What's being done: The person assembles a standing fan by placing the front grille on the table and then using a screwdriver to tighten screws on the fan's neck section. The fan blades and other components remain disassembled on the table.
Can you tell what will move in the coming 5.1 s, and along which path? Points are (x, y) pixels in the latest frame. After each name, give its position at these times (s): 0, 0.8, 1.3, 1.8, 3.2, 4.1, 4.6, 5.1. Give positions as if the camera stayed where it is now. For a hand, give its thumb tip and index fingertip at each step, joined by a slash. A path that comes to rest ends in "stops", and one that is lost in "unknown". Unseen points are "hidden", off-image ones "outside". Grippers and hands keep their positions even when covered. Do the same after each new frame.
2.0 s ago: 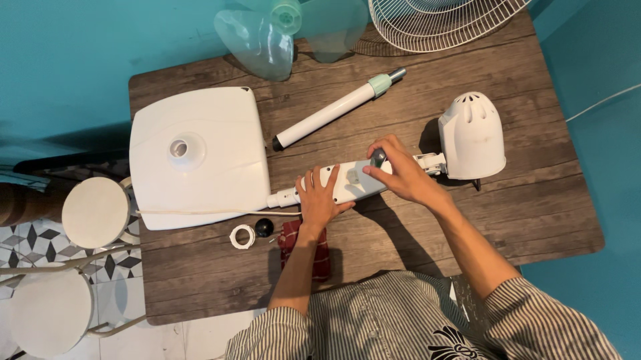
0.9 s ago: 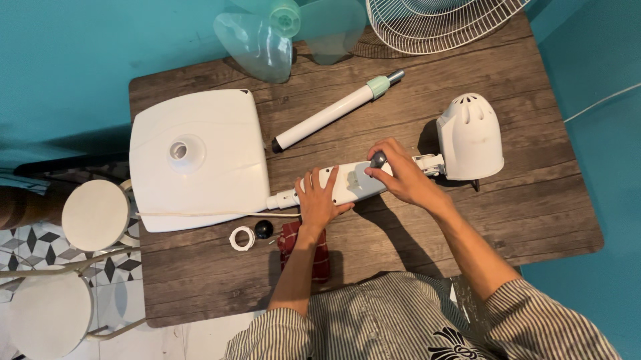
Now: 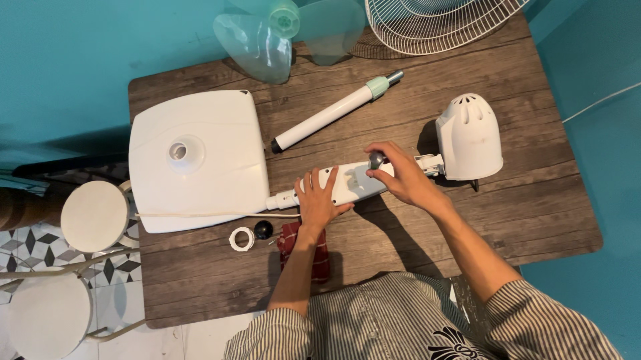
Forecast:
green-handled screwdriver: (375, 161) (378, 160) (377, 159) (379, 161) (375, 159) (381, 157) (396, 153) (410, 156)
right hand: (368, 175)/(367, 153) (369, 171)/(371, 156) (372, 171)/(368, 147) (371, 174)/(372, 153) (373, 172)/(368, 147) (381, 167)/(373, 143) (395, 160)/(397, 139) (412, 161)/(422, 141)

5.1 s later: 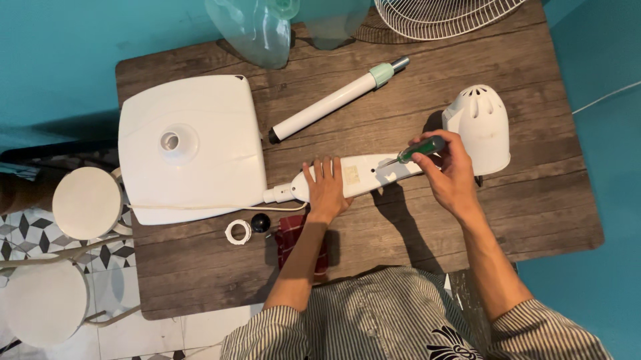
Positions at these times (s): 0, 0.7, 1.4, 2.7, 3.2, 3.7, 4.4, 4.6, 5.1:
green-handled screwdriver: (413, 152) (408, 167) (398, 166) (385, 170) (381, 172) (379, 170) (382, 164) stops
right hand: (415, 157)/(426, 137) (408, 172)/(424, 153) (393, 174)/(409, 154) (368, 174)/(392, 168) (372, 182)/(383, 163) (379, 180)/(371, 158) (374, 178)/(373, 149) (377, 177)/(373, 153) (370, 174)/(375, 157)

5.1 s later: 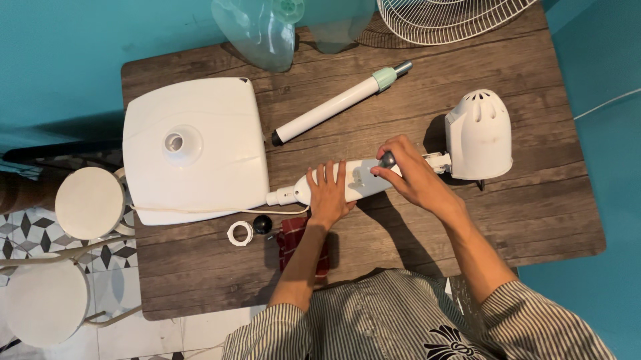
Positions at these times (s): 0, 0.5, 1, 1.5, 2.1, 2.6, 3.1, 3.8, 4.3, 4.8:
right hand: (373, 174)/(379, 158) (376, 174)/(377, 152) (380, 173)/(377, 154) (374, 171)/(378, 152) (378, 171)/(379, 152) (378, 174)/(377, 151) (375, 173)/(378, 155) (380, 169)/(376, 152) (377, 170)/(376, 139) (377, 170)/(379, 151)

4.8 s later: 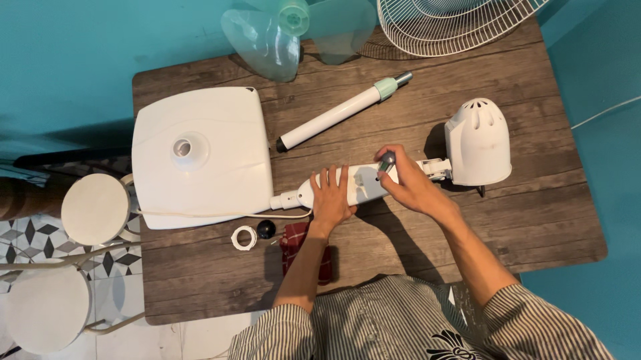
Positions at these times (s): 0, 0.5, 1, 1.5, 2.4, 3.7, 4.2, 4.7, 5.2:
green-handled screwdriver: (386, 163) (386, 165) (385, 164) (387, 163) (403, 160) (397, 163) (392, 162) (390, 163) (387, 165)
right hand: (379, 175)/(381, 156) (377, 174)/(381, 154) (381, 176)/(380, 154) (383, 173)/(384, 154) (403, 169)/(409, 148) (384, 168)/(401, 154) (375, 159)/(401, 161) (372, 159)/(401, 162) (374, 174)/(390, 163)

